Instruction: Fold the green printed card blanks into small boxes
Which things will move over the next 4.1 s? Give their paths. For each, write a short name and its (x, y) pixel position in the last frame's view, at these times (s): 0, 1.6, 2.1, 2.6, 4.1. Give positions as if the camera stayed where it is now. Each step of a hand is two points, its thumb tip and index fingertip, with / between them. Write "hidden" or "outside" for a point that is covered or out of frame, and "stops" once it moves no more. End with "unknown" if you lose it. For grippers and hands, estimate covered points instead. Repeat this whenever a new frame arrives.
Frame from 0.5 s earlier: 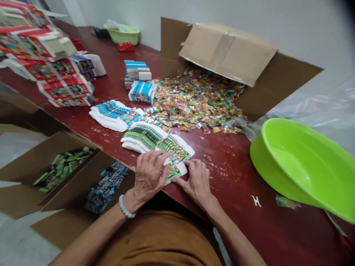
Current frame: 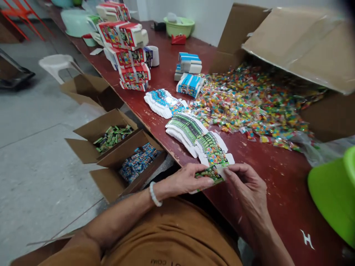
green printed card box blank: (210, 175) (207, 157) (220, 165) (216, 178) (219, 183)
left hand: (216, 182)/(217, 180) (221, 155)/(217, 160) (240, 180)/(222, 189) unknown
right hand: (226, 171)/(228, 170) (234, 171)/(238, 170) (220, 170)/(221, 163) (229, 174)/(230, 179) (233, 165)/(230, 165)

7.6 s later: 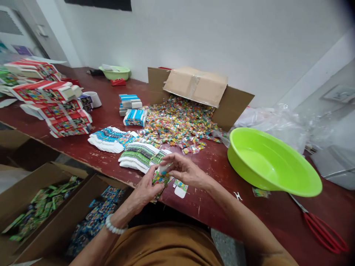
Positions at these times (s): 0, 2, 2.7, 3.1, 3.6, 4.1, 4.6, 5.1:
green printed card box blank: (181, 185) (180, 180) (180, 185) (177, 186) (170, 177) (170, 171) (176, 169) (169, 167)
left hand: (166, 184)/(166, 169) (92, 169)/(85, 162) (188, 179)/(183, 168) (195, 179)/(194, 183) (188, 182)/(183, 178) (186, 169)/(182, 170) (178, 160)/(176, 154) (180, 165)/(179, 163)
right hand: (166, 175)/(163, 163) (184, 187)/(186, 168) (187, 178)/(189, 171) (188, 173)/(189, 170) (181, 173)/(182, 173) (180, 164)/(178, 156) (179, 155)/(177, 154) (179, 150)/(174, 149)

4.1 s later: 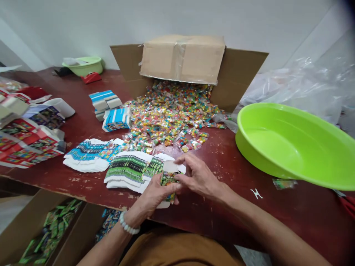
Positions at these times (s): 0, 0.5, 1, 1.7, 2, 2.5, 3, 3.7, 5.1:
green printed card box blank: (169, 184) (177, 176) (168, 177) (166, 171) (168, 174) (167, 184) (166, 185) (174, 202) (154, 195)
left hand: (187, 187)/(182, 186) (174, 174)/(172, 162) (178, 181)/(178, 174) (170, 168)/(152, 155) (169, 171)/(159, 160) (166, 170)/(161, 166) (162, 163)/(176, 167) (177, 194)/(178, 185) (164, 194)/(163, 177)
right hand: (177, 179)/(174, 168) (175, 167)/(173, 164) (171, 164)/(166, 161) (171, 162)/(173, 152) (171, 165)/(170, 159) (169, 168)/(169, 165) (168, 168)/(168, 169) (183, 149)/(183, 147) (156, 180)/(153, 183)

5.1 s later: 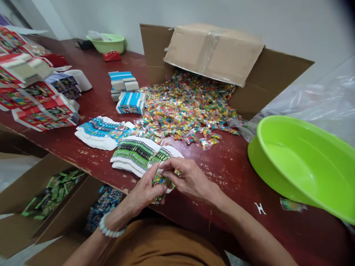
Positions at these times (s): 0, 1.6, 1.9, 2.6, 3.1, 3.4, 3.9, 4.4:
green printed card box blank: (160, 185) (74, 170) hidden hidden hidden hidden hidden hidden
green printed card box blank: (175, 170) (175, 170) (175, 174) (168, 186) (173, 195) (170, 193) (167, 188) (174, 173)
left hand: (170, 185)/(170, 168) (87, 155)/(97, 145) (120, 173)/(117, 154) (172, 178)/(178, 188) (183, 213)/(184, 204) (184, 212)/(186, 194) (179, 211)/(180, 193) (178, 178)/(174, 170)
right hand: (165, 170)/(161, 172) (176, 166)/(177, 154) (179, 176)/(186, 165) (176, 174)/(175, 166) (175, 201)/(177, 188) (174, 197)/(173, 179) (182, 213)/(165, 163) (176, 166)/(181, 174)

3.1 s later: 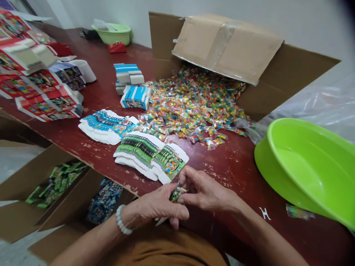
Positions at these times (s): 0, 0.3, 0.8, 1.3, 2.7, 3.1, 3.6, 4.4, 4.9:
green printed card box blank: (176, 195) (174, 193) (171, 188) (178, 173) (163, 184) (165, 183) (179, 206) (164, 186) (165, 187)
small colourful candy packet: hidden hidden hidden hidden hidden hidden (211, 141) (177, 168) hidden
left hand: (188, 215)/(188, 206) (189, 214)/(190, 195) (184, 213)/(184, 194) (183, 178)/(178, 169) (160, 162)/(179, 166) (163, 163)/(177, 167) (181, 198)/(184, 194) (171, 187)/(173, 175) (172, 173)/(174, 170)
right hand: (180, 202)/(182, 188) (179, 198)/(178, 179) (187, 216)/(170, 162) (182, 166)/(186, 174) (165, 171)/(169, 169) (168, 166)/(172, 168) (208, 143)/(208, 140) (184, 167)/(178, 166) (174, 168)/(173, 167)

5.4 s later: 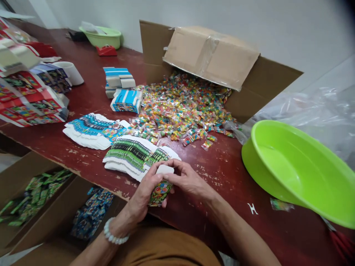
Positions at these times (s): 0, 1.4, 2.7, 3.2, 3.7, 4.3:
green printed card box blank: hidden (167, 170) (168, 193) (162, 189) (159, 203) (163, 180)
left hand: (165, 171)/(168, 163) (83, 165)/(70, 151) (164, 196)/(158, 190) (172, 213)/(171, 204) unknown
right hand: (164, 173)/(163, 170) (170, 164)/(177, 151) (177, 188)/(178, 186) (170, 182)/(170, 172) (173, 196)/(171, 197) (168, 175)/(170, 178)

